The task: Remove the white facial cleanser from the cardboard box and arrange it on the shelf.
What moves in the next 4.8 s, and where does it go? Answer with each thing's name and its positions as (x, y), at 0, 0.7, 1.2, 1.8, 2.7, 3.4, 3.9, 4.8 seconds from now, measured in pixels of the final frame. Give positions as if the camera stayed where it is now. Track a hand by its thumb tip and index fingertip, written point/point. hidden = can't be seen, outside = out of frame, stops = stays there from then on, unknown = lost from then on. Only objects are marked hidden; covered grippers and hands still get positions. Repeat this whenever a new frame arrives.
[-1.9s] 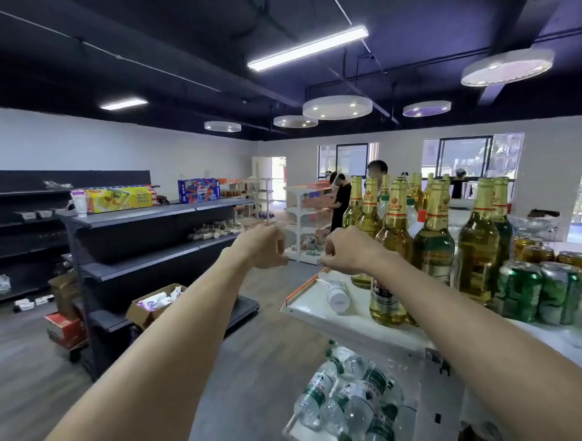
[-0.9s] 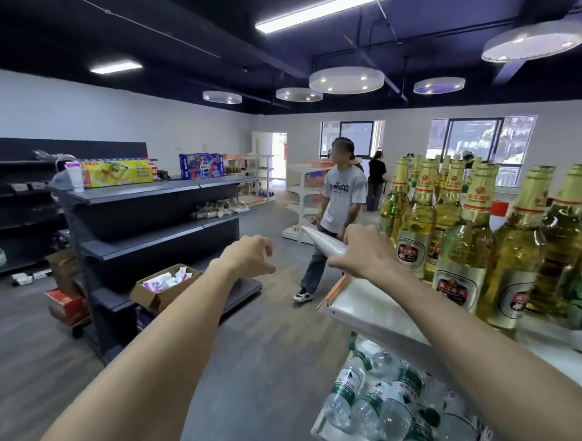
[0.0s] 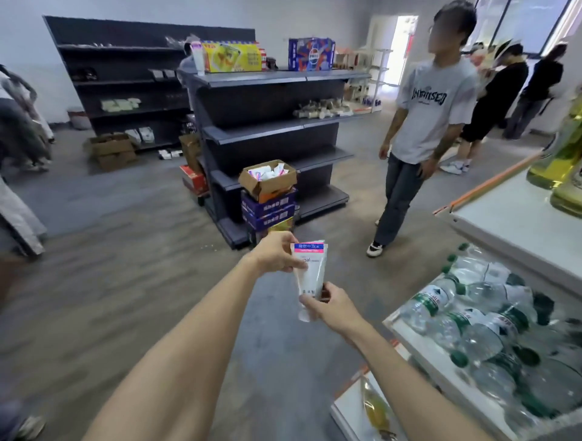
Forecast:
white facial cleanser tube with pink and blue label: (310, 277) (242, 292) (224, 241) (215, 194) (235, 160) (235, 130) (228, 65) (206, 64)
left hand: (306, 269)/(299, 253) (231, 284)/(228, 280) (216, 231)/(213, 229) (208, 183)/(206, 181) (230, 148)/(228, 147) (230, 115)/(229, 113) (220, 54)/(218, 49) (202, 54)/(200, 49)
right hand: (300, 297)/(307, 293) (233, 308)/(245, 304) (220, 246)/(228, 245) (209, 194)/(216, 194) (230, 156)/(235, 157) (230, 127)/(233, 124) (223, 70)/(226, 66) (203, 65)/(205, 62)

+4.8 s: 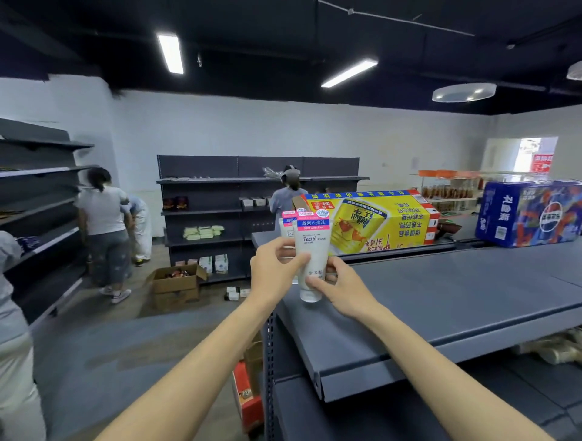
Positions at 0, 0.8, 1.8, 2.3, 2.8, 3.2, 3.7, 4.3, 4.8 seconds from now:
left hand: (308, 254)/(304, 242) (301, 255)/(293, 248) (300, 254)/(291, 247) (336, 275)/(316, 263) outside outside outside outside outside
right hand: (306, 280)/(312, 266) (301, 276)/(311, 262) (298, 274)/(310, 260) (355, 292)/(367, 277) outside outside outside outside outside

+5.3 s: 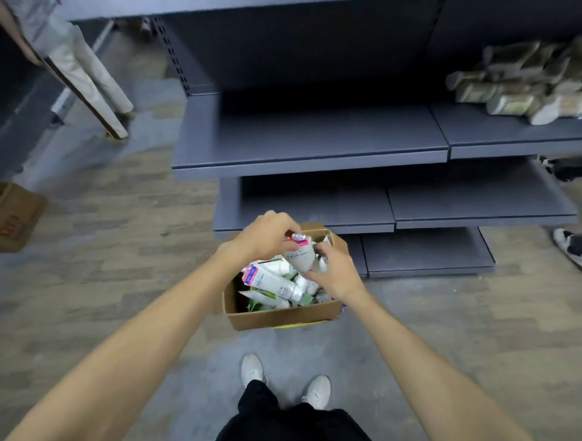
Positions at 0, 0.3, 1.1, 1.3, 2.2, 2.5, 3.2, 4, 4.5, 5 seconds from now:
white facial cleanser tube with pink and blue label: (301, 255) (261, 212) outside outside outside outside outside outside outside outside
left hand: (298, 244)/(294, 244) (258, 204)/(256, 194) outside outside outside outside outside outside outside outside
right hand: (303, 272)/(310, 250) (262, 236)/(272, 217) outside outside outside outside outside outside outside outside

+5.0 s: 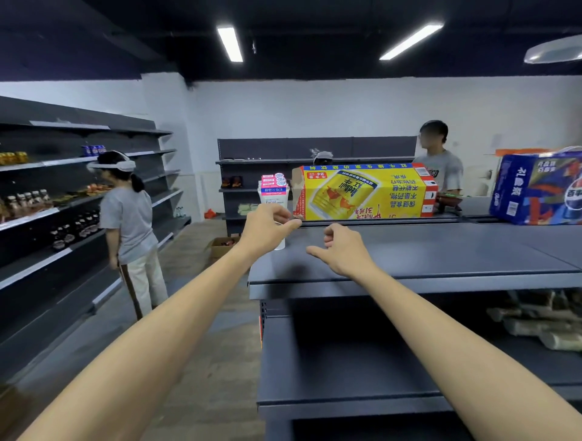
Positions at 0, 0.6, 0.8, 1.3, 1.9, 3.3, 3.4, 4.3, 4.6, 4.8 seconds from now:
white facial cleanser tube with pink and blue label: hidden outside outside outside outside outside outside (417, 315) (396, 262) (362, 231)
left hand: (300, 219)/(291, 218) (383, 346)/(377, 341) (392, 411)/(384, 407) outside outside outside outside (391, 304)/(377, 290) (371, 254)/(361, 242) (344, 224)/(336, 214)
right hand: (307, 248)/(325, 237) (371, 392)/(378, 368) outside outside outside outside outside (390, 339)/(391, 320) (371, 288)/(377, 273) (344, 259)/(348, 246)

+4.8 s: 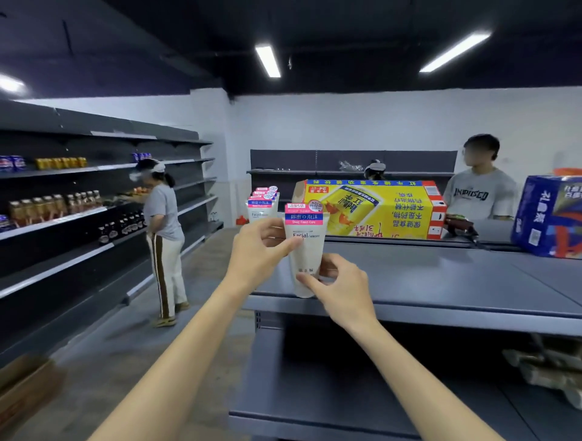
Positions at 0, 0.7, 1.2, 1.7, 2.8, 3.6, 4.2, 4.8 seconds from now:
white facial cleanser tube with pink and blue label: (306, 249) (257, 238) (261, 234) (263, 234) (260, 233) (256, 223) stops
left hand: (300, 241)/(294, 230) (250, 227)/(246, 220) (251, 221)/(249, 215) (251, 220)/(248, 215) (246, 212)/(237, 200) (292, 253)/(282, 243) (329, 370)/(321, 363) outside
right hand: (301, 276)/(309, 263) (248, 255)/(262, 254) (249, 248)/(263, 250) (250, 247)/(263, 249) (251, 245)/(272, 243) (282, 284)/(297, 275) (314, 427)/(327, 408) outside

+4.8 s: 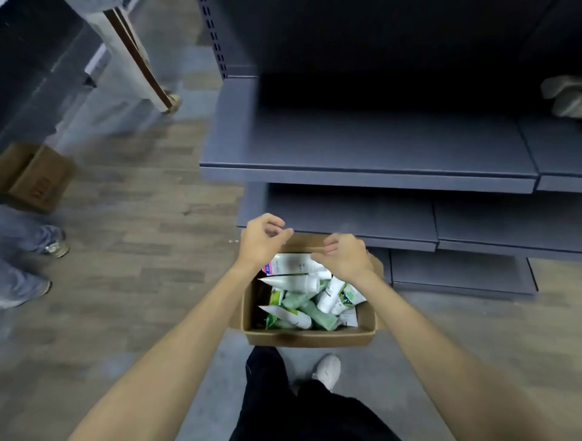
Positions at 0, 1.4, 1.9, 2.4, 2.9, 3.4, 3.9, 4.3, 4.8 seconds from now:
white facial cleanser tube with pink and blue label: (291, 284) (283, 278) (280, 252) (295, 217) (285, 153) outside outside outside outside
left hand: (292, 232)/(285, 229) (262, 281)/(260, 276) (275, 252)/(272, 241) (292, 215)/(287, 201) (276, 144)/(272, 136) outside outside outside outside
right hand: (312, 252)/(323, 244) (299, 289)/(301, 275) (289, 276)/(294, 264) (294, 241)/(307, 227) (283, 185)/(300, 169) outside outside outside outside

